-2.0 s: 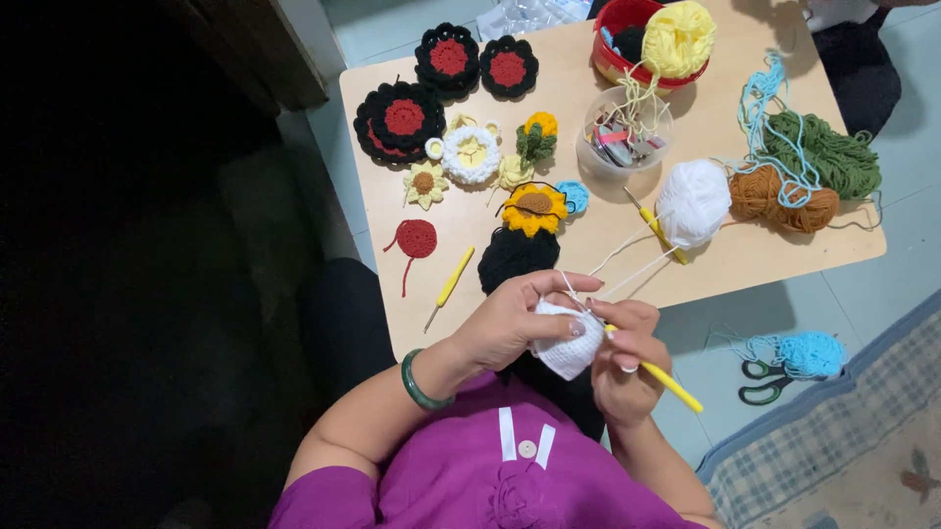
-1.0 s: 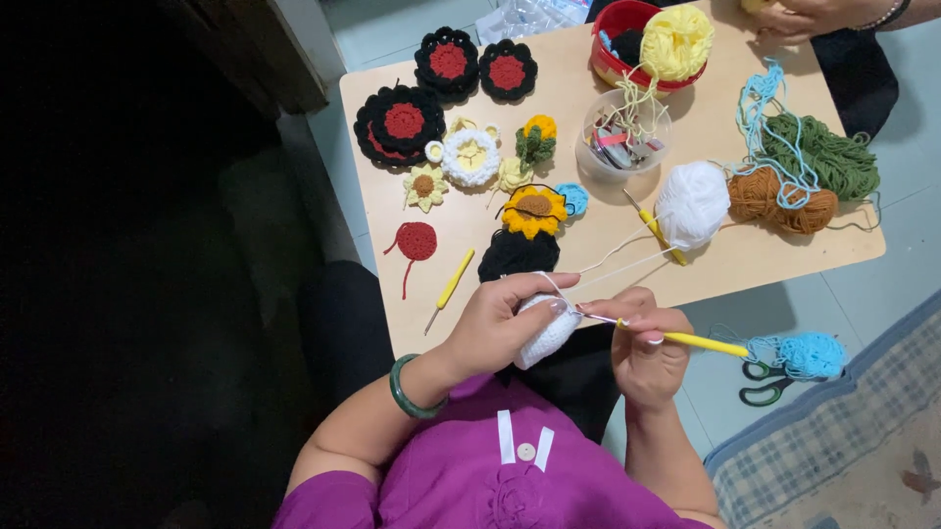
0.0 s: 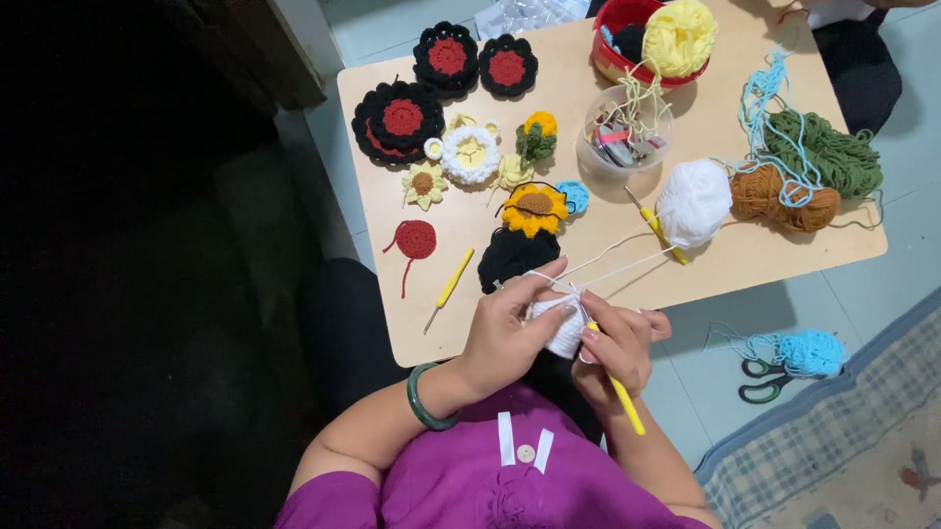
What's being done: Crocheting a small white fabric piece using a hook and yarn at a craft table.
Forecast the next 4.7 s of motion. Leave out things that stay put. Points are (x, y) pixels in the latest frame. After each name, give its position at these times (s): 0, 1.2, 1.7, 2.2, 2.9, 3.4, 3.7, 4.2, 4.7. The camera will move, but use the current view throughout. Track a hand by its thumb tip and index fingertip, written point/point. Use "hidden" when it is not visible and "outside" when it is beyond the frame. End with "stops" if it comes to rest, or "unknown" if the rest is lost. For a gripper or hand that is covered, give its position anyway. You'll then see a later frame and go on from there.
white crochet piece: (562, 326) (559, 339) (570, 346) (548, 333) (581, 330) (668, 339) (674, 340) (695, 343) (725, 351)
yellow crochet hook: (615, 379) (660, 364) (656, 380) (667, 377) (664, 331) (721, 292) (730, 290) (748, 295) (785, 305)
left hand: (565, 307)/(566, 278) (568, 322)/(587, 289) (586, 335)/(599, 289) (569, 328)/(587, 287) (591, 331)/(589, 306) (534, 301)/(554, 262) (544, 276)/(557, 255) (541, 259)/(546, 253) (544, 256)/(534, 260)
right hand: (574, 353)/(583, 341) (631, 361)/(607, 342) (627, 386)/(610, 357) (640, 380)/(624, 358) (656, 326)/(634, 316) (742, 290)/(726, 286) (750, 290)/(735, 284) (768, 294)/(760, 285) (809, 307)/(799, 301)

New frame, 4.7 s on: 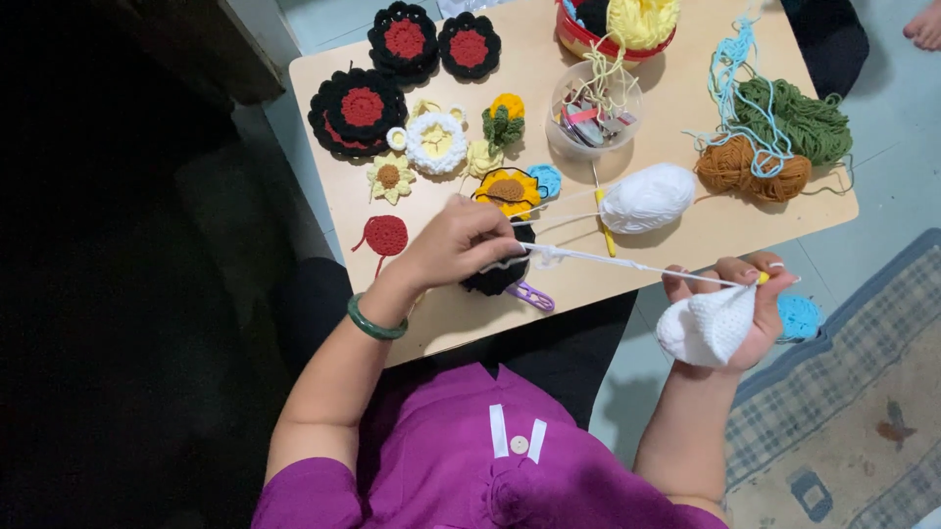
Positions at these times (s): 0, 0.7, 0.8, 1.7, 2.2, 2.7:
white crochet piece: (706, 326) (520, 315) (496, 335) (469, 299) (425, 327) (386, 312)
yellow crochet hook: (763, 276) (583, 295) (559, 333) (414, 353) (386, 340) (355, 325)
left hand: (518, 244)/(509, 249) (488, 295)/(491, 267) (483, 312)/(477, 278) (410, 287)/(436, 279) (392, 298)/(413, 313) (338, 272)/(361, 293)
right hand: (786, 277)/(776, 272) (570, 294)/(554, 288) (523, 326)/(508, 324) (409, 326)/(390, 303) (484, 252)/(489, 229) (553, 226)/(549, 231)

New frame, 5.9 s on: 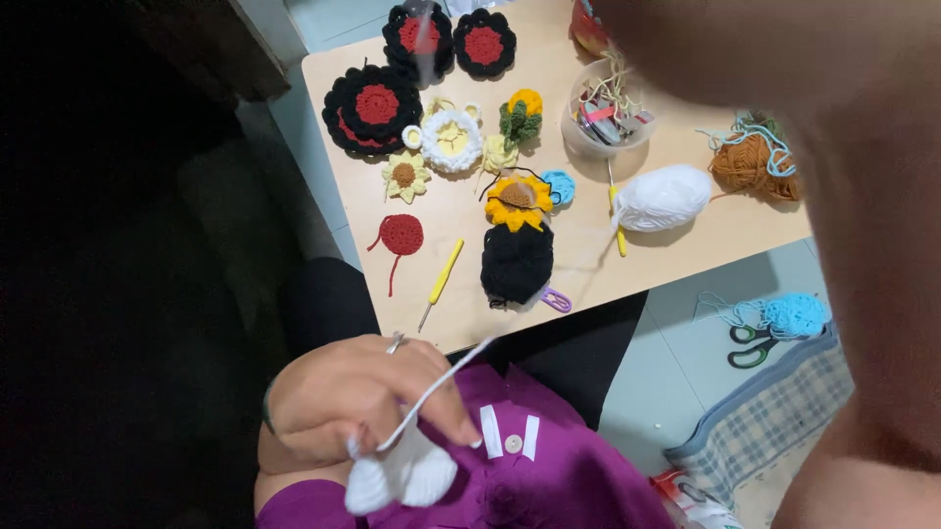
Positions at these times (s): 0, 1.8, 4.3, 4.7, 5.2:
white crochet piece: (400, 473) (322, 360) (370, 401) (381, 476) (365, 429)
yellow crochet hook: hidden (316, 318) hidden hidden (361, 361)
left hand: (359, 436)/(380, 450) (255, 295)/(295, 336) (338, 345)/(365, 380) (352, 431)/(375, 454) (310, 362)/(350, 400)
right hand: (338, 101)/(311, 175) (784, 57)/(783, 44) outside (519, 159)/(504, 145) (500, 340)/(496, 329)

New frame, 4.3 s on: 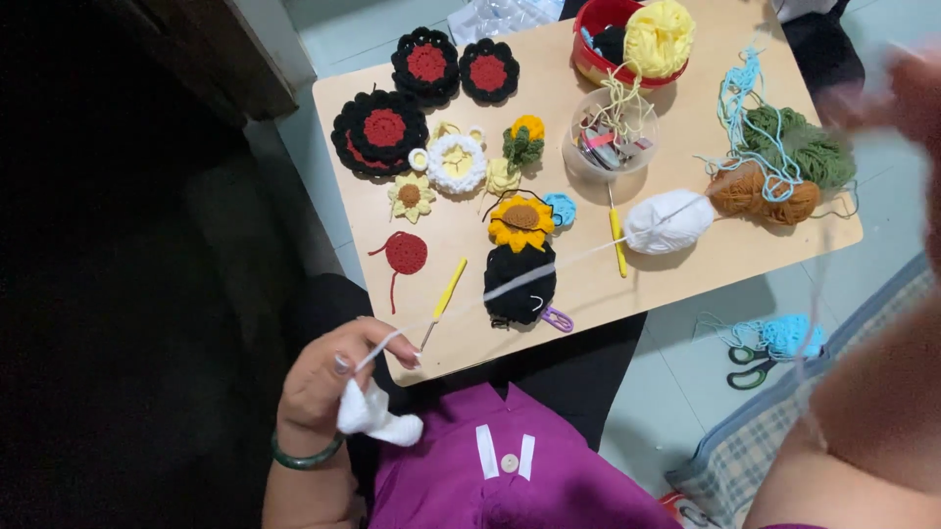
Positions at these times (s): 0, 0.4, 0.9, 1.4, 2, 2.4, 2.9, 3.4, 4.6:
white crochet piece: (375, 414) (387, 487) (373, 440) (361, 342) (330, 380) (304, 469) outside (270, 426) (308, 482)
yellow crochet hook: hidden hidden (369, 375) (308, 265) (321, 343) (290, 413) (270, 389) (247, 361) (304, 400)
left hand: (345, 358)/(370, 394) (360, 442)/(381, 466) (322, 374)/(357, 412) (307, 267)/(347, 314) (275, 318)/(309, 360) (238, 430)/(287, 460) (237, 527)/outside (148, 363)/(236, 409) (232, 428)/(286, 459)
right hand: (922, 57)/(861, 42) (521, 181)/(506, 167) (501, 356)/(496, 344) (475, 252)/(479, 255) (854, 277)/(829, 263) (746, 53)/(732, 57) (460, 144)/(446, 144) (586, 352)/(561, 352) (492, 221)/(473, 226)

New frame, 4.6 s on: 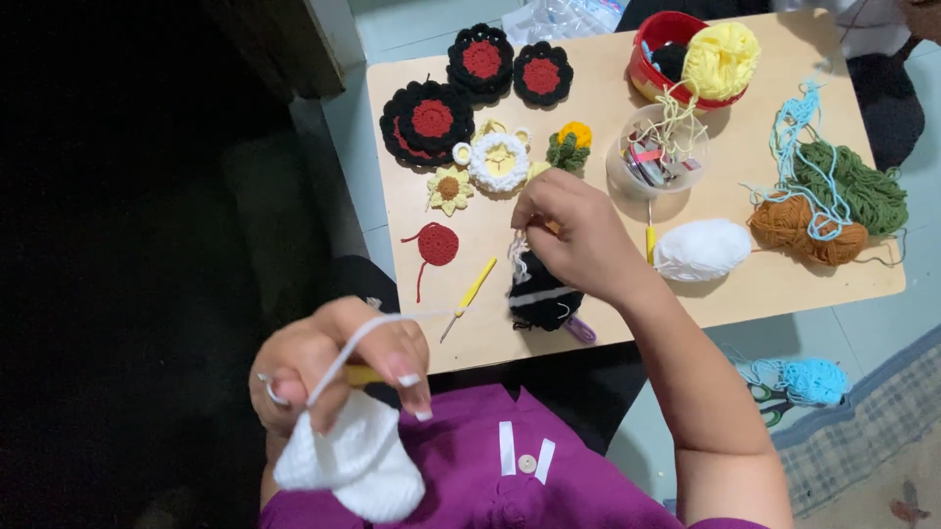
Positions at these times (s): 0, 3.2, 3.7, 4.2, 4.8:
white crochet piece: (353, 456) (524, 278) stops
yellow crochet hook: (350, 375) (472, 308) stops
left hand: (295, 391)/(333, 430) (503, 229)/(484, 237) (702, 314)/(737, 229) (689, 254)/(703, 250) (663, 267)/(682, 254)

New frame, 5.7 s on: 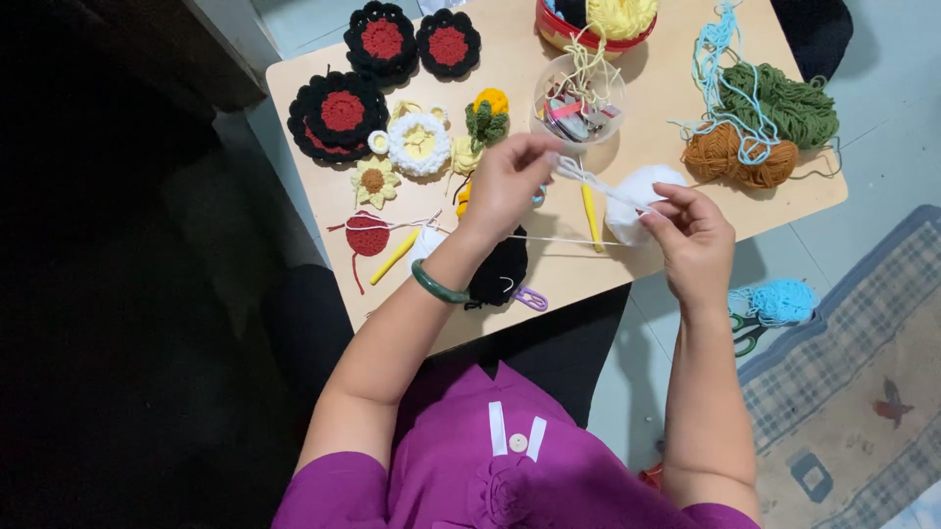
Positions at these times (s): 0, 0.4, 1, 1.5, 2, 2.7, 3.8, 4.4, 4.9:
white crochet piece: (426, 247) (426, 247) (426, 247) (426, 247) (426, 247) (426, 247) (426, 247) (426, 247) (420, 276)
yellow crochet hook: (403, 296) (403, 296) (403, 296) (403, 296) (403, 296) (403, 296) (403, 296) (403, 296) (441, 278)
white yarn ball: (643, 203) (643, 203) (643, 203) (643, 203) (636, 210) (637, 210) (668, 189) (642, 201) (642, 201)
left hand: (556, 164)/(566, 148) (626, 250)/(630, 242) (614, 222)/(618, 216) (605, 215)/(610, 198) (588, 215)/(588, 201) (602, 211)/(610, 191) (339, 235)/(334, 218) (392, 267)/(382, 257) (395, 264)/(385, 260)
right hand: (642, 214)/(658, 186) (626, 189)/(632, 169) (647, 188)/(653, 173) (631, 213)/(619, 200) (651, 219)/(655, 197) (625, 228)/(634, 211) (666, 216)/(681, 192) (507, 276)/(512, 259) (519, 306)/(521, 295)

